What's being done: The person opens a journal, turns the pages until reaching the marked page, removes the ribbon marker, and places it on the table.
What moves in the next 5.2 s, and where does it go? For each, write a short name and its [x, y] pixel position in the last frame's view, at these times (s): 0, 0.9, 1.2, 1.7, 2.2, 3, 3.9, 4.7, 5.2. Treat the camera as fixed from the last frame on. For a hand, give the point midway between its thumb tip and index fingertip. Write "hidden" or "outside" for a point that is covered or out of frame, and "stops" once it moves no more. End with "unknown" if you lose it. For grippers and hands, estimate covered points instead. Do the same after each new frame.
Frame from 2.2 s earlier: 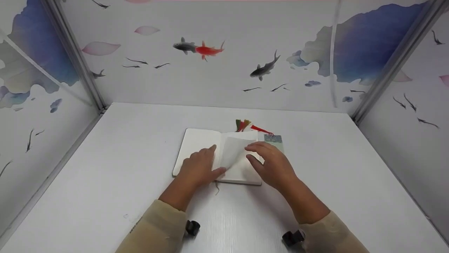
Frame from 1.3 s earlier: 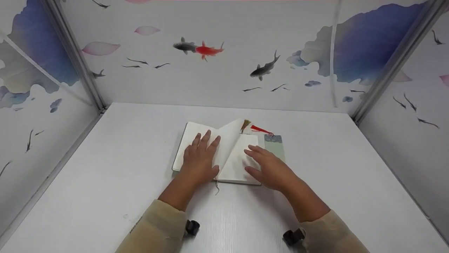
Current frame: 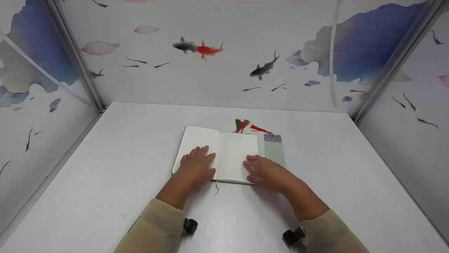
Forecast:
yellow bookmark with green tassel: hidden hidden hidden hidden [237, 167] [237, 167] [237, 167] [237, 167] [231, 159]
right hand: [248, 171] [249, 176] [249, 177] [250, 177] [254, 171] [251, 157] [247, 157] [237, 151] [232, 149]

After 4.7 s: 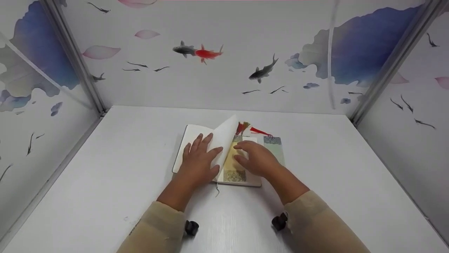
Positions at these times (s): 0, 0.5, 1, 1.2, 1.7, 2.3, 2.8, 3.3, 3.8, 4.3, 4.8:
yellow bookmark with green tassel: [235, 160] [232, 160] [231, 159] [232, 159] [232, 159] [240, 159] [249, 159] [250, 156] [254, 155] [270, 148] [296, 151]
left hand: [224, 156] [222, 158] [218, 165] stops
right hand: [237, 154] [232, 151] [227, 154] [228, 156] [226, 156] [234, 158] [244, 155] [258, 151] [265, 146] [282, 139] [306, 144]

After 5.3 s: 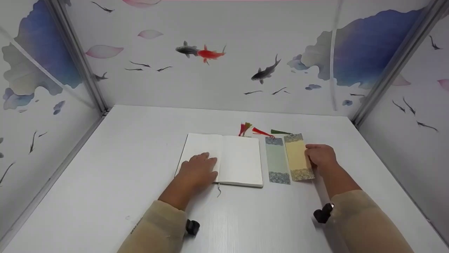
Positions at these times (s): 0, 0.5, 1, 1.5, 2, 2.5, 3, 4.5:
right hand: [308, 149] [310, 151] [299, 147] [276, 150] [259, 158] [250, 164] [250, 174] [254, 181]

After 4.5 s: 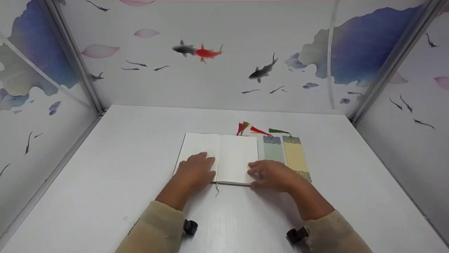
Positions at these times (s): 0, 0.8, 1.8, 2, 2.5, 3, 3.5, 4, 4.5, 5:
left hand: [217, 164] [220, 164] [223, 168] [222, 166] [222, 160] [221, 152] [221, 154] [221, 158] [222, 158] [219, 163]
right hand: [252, 180] [255, 171] [249, 161] [250, 159] [251, 155] [248, 163] [249, 174] [250, 176] stops

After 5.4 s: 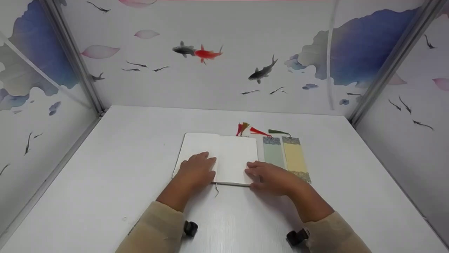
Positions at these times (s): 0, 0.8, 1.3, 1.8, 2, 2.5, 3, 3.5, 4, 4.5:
left hand: [218, 164] [218, 164] [219, 164] [223, 164] [226, 165] [226, 166] [223, 157] [218, 148] [218, 149] [219, 157]
right hand: [251, 179] [252, 178] [254, 173] [253, 167] [252, 163] [250, 161] [251, 157] [250, 163] [249, 170] [249, 176]

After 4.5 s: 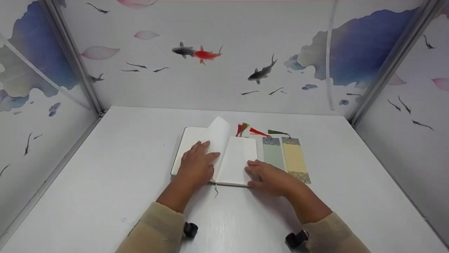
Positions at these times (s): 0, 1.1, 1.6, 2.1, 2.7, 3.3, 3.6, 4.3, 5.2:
left hand: [219, 158] [217, 164] [217, 164] [219, 166] [222, 166] [227, 166] [226, 164] [223, 150] [223, 158]
right hand: [249, 177] [251, 180] [252, 181] [253, 177] [254, 174] [251, 164] [250, 162] [251, 158] [238, 155]

